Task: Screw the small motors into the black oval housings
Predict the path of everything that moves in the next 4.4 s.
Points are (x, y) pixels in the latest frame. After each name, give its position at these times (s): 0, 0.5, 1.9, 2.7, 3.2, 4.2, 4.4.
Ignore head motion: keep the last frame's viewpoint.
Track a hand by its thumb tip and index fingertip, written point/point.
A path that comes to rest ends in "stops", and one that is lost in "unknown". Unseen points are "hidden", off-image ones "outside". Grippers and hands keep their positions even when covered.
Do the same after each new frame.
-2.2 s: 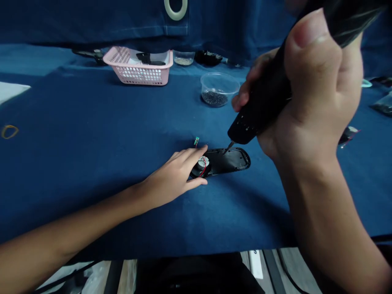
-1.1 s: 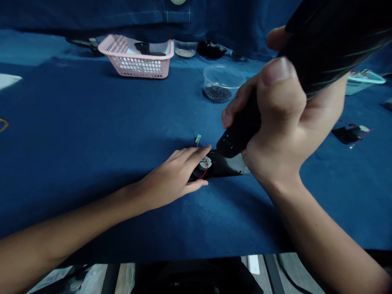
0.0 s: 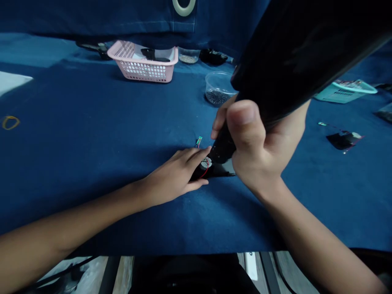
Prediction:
black electric screwdriver: (285, 65) (288, 59) (309, 67) hidden hidden (312, 97) hidden
right hand: (233, 110)/(249, 88) (245, 87)/(255, 87) (268, 93)/(291, 43) (229, 99)/(262, 72) (243, 88)/(268, 70) unknown

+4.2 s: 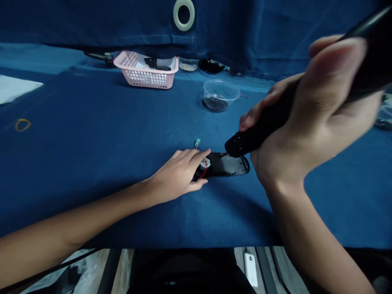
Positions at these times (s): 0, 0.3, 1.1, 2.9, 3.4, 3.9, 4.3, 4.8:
black electric screwdriver: (303, 94) (325, 73) (343, 68) (319, 68) stops
left hand: (206, 179)/(211, 151) (210, 180)/(212, 149) (216, 177)/(216, 152) (217, 178)/(214, 151) stops
right hand: (342, 59)/(304, 56) (307, 65)/(288, 60) (298, 77)/(289, 71) (249, 96)/(252, 87) (269, 95)/(298, 61) (261, 95)/(294, 61) (257, 90)/(289, 63) (262, 93)/(292, 63)

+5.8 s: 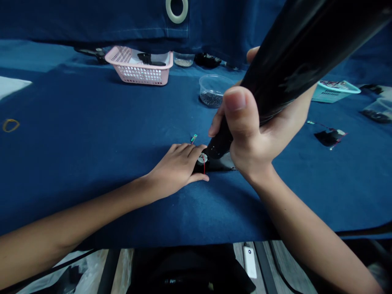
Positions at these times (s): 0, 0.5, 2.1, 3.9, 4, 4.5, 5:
black electric screwdriver: (284, 70) (284, 71) (282, 71) (329, 90) (322, 95) (266, 119) (248, 122)
black oval housing with motor fitted: (214, 163) (214, 164) (214, 163) (218, 160) (217, 161) (213, 152) (209, 151)
left hand: (209, 177)/(205, 152) (210, 178)/(204, 152) (209, 178)/(204, 151) (208, 178)/(206, 145) (207, 177)/(207, 146) (200, 163)/(201, 137) (202, 162)/(201, 134)

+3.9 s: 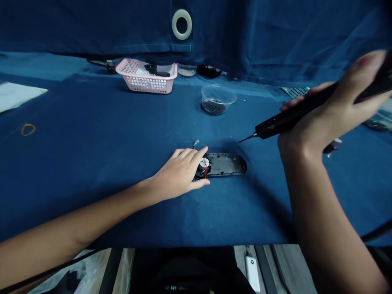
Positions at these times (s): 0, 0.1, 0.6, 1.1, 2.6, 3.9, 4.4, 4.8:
black electric screwdriver: (315, 105) (312, 108) (264, 127) (247, 129) (245, 132) stops
black oval housing with motor fitted: (219, 165) (218, 165) (215, 157) (211, 156) (237, 140) (230, 142) (235, 151) (242, 142)
left hand: (210, 181)/(208, 151) (208, 180)/(209, 151) (203, 167)/(203, 143) (204, 166)/(203, 140) (256, 115)/(245, 107) (230, 161)/(231, 109) (236, 174)/(234, 123) (241, 160)/(238, 117)
right hand: (376, 61)/(360, 71) (332, 86)/(321, 101) (271, 118)/(267, 121) (252, 123)/(253, 135) (218, 181)/(245, 130) (236, 165)/(249, 121) (248, 138)/(255, 108) (262, 138)/(258, 106)

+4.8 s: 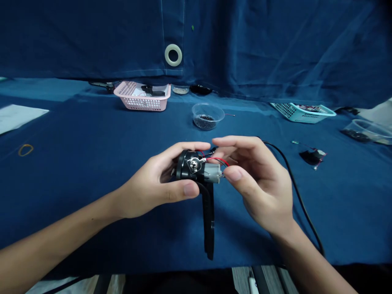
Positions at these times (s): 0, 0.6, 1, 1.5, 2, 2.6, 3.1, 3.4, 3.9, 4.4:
black oval housing with motor fitted: (202, 176) (199, 165) (200, 166) (196, 161) (163, 86) (153, 91) stops
small motor with black base and wires: (312, 156) (312, 156) (312, 156) (312, 156) (312, 156) (312, 156) (312, 156) (312, 156) (316, 138) (199, 173)
left hand: (205, 189)/(210, 146) (206, 190)/(201, 128) (209, 190)/(203, 131) (197, 178)/(196, 140) (165, 95)/(157, 81) (157, 93)/(149, 93) (206, 109)/(204, 107) (219, 123)/(218, 118) (192, 138)/(192, 133) (203, 115)/(203, 113)
right hand: (223, 170)/(218, 142) (205, 201)/(218, 154) (208, 198)/(216, 161) (206, 186)/(204, 156) (217, 132)/(213, 115) (208, 116)/(209, 113) (232, 105)/(229, 105) (301, 129)/(299, 128) (311, 139)/(312, 131) (198, 181)/(191, 165)

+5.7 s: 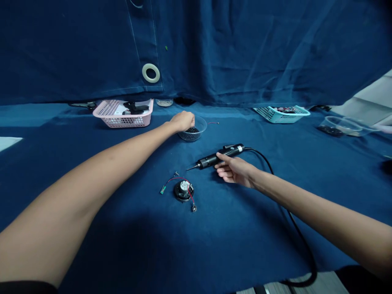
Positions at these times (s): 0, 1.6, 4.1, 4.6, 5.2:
black electric screwdriver: (219, 157) (230, 150) (206, 164) stops
empty black oval housing: hidden hidden hidden (155, 155) (170, 157)
left hand: (196, 125)/(193, 125) (103, 189)/(111, 175) unknown
right hand: (218, 153)/(215, 166) (223, 145)/(219, 153) (224, 138)/(219, 143) (170, 147)/(178, 135) (170, 149)/(171, 151)

